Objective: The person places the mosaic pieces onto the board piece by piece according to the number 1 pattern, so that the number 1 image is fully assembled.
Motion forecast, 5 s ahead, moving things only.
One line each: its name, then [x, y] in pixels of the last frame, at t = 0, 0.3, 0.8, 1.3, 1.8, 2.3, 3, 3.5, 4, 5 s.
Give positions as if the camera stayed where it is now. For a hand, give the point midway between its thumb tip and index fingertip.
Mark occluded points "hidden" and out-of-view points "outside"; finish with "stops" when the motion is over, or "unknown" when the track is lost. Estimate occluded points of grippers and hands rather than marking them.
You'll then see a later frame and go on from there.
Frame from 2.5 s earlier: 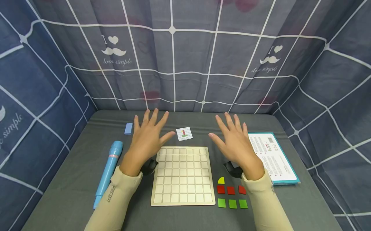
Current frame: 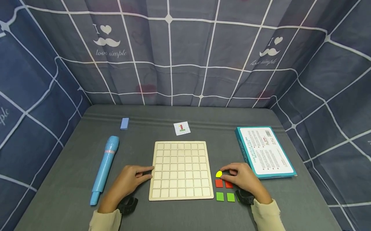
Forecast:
yellow quarter-circle tile: [219, 174] [218, 174] [218, 172] [213, 164] [197, 158] [183, 155] [174, 151] stops
right hand: [219, 177] [218, 177] [218, 175] [214, 166] [197, 160] [182, 156] [173, 153] [173, 153] [172, 153] [179, 151]

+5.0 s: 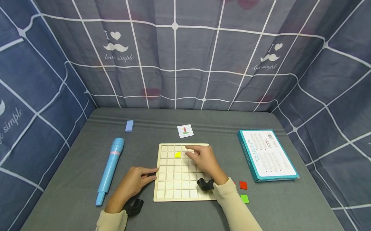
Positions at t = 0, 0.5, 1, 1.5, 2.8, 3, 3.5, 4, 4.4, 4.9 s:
red square tile: [223, 185] [223, 185] [223, 185] [223, 185] [223, 185] [223, 185] [223, 183] [220, 178] [217, 173] [209, 167]
right hand: [184, 151] [210, 155] [225, 176] [225, 187] [224, 188] [224, 189] [224, 187] [222, 182] [218, 177] [210, 170]

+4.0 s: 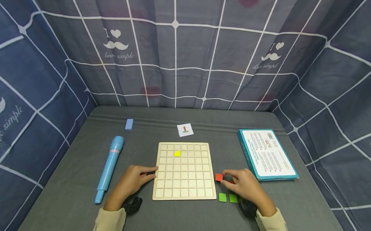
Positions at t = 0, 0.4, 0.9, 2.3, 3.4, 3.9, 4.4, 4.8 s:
red square tile: [219, 178] [216, 173] [208, 166] [189, 154] [185, 153] stops
right hand: [221, 181] [217, 177] [209, 170] [190, 156] [186, 154] [185, 155] [186, 153] [191, 151]

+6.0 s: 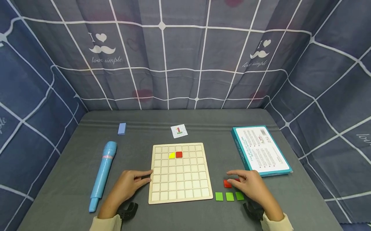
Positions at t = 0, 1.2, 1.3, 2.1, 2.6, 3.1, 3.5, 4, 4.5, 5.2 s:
red square tile: [228, 184] [228, 183] [228, 184] [228, 184] [228, 181] [218, 175] [207, 170] [198, 168] [189, 166] [181, 163]
right hand: [226, 181] [228, 186] [228, 187] [228, 187] [229, 184] [218, 178] [207, 173] [198, 170] [189, 168] [180, 165]

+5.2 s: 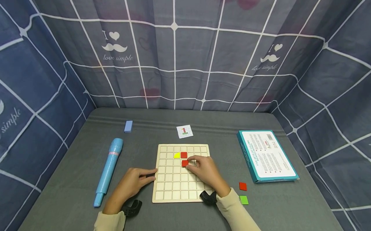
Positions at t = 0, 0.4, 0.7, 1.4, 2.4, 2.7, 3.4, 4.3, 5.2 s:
right hand: [185, 165] [184, 164] [184, 163] [183, 163] [202, 164] [217, 177] [238, 188] [243, 189] [243, 189]

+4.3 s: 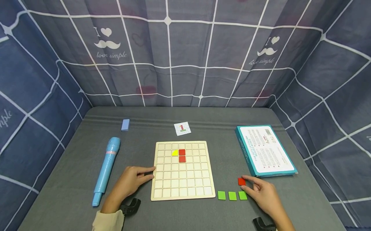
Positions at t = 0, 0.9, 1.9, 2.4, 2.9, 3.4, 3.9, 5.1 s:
red square tile: [242, 182] [241, 182] [222, 173] [205, 169] [195, 170] [193, 168] [186, 169] [182, 167]
right hand: [242, 185] [241, 185] [220, 176] [203, 172] [193, 174] [191, 172] [184, 172] [179, 169]

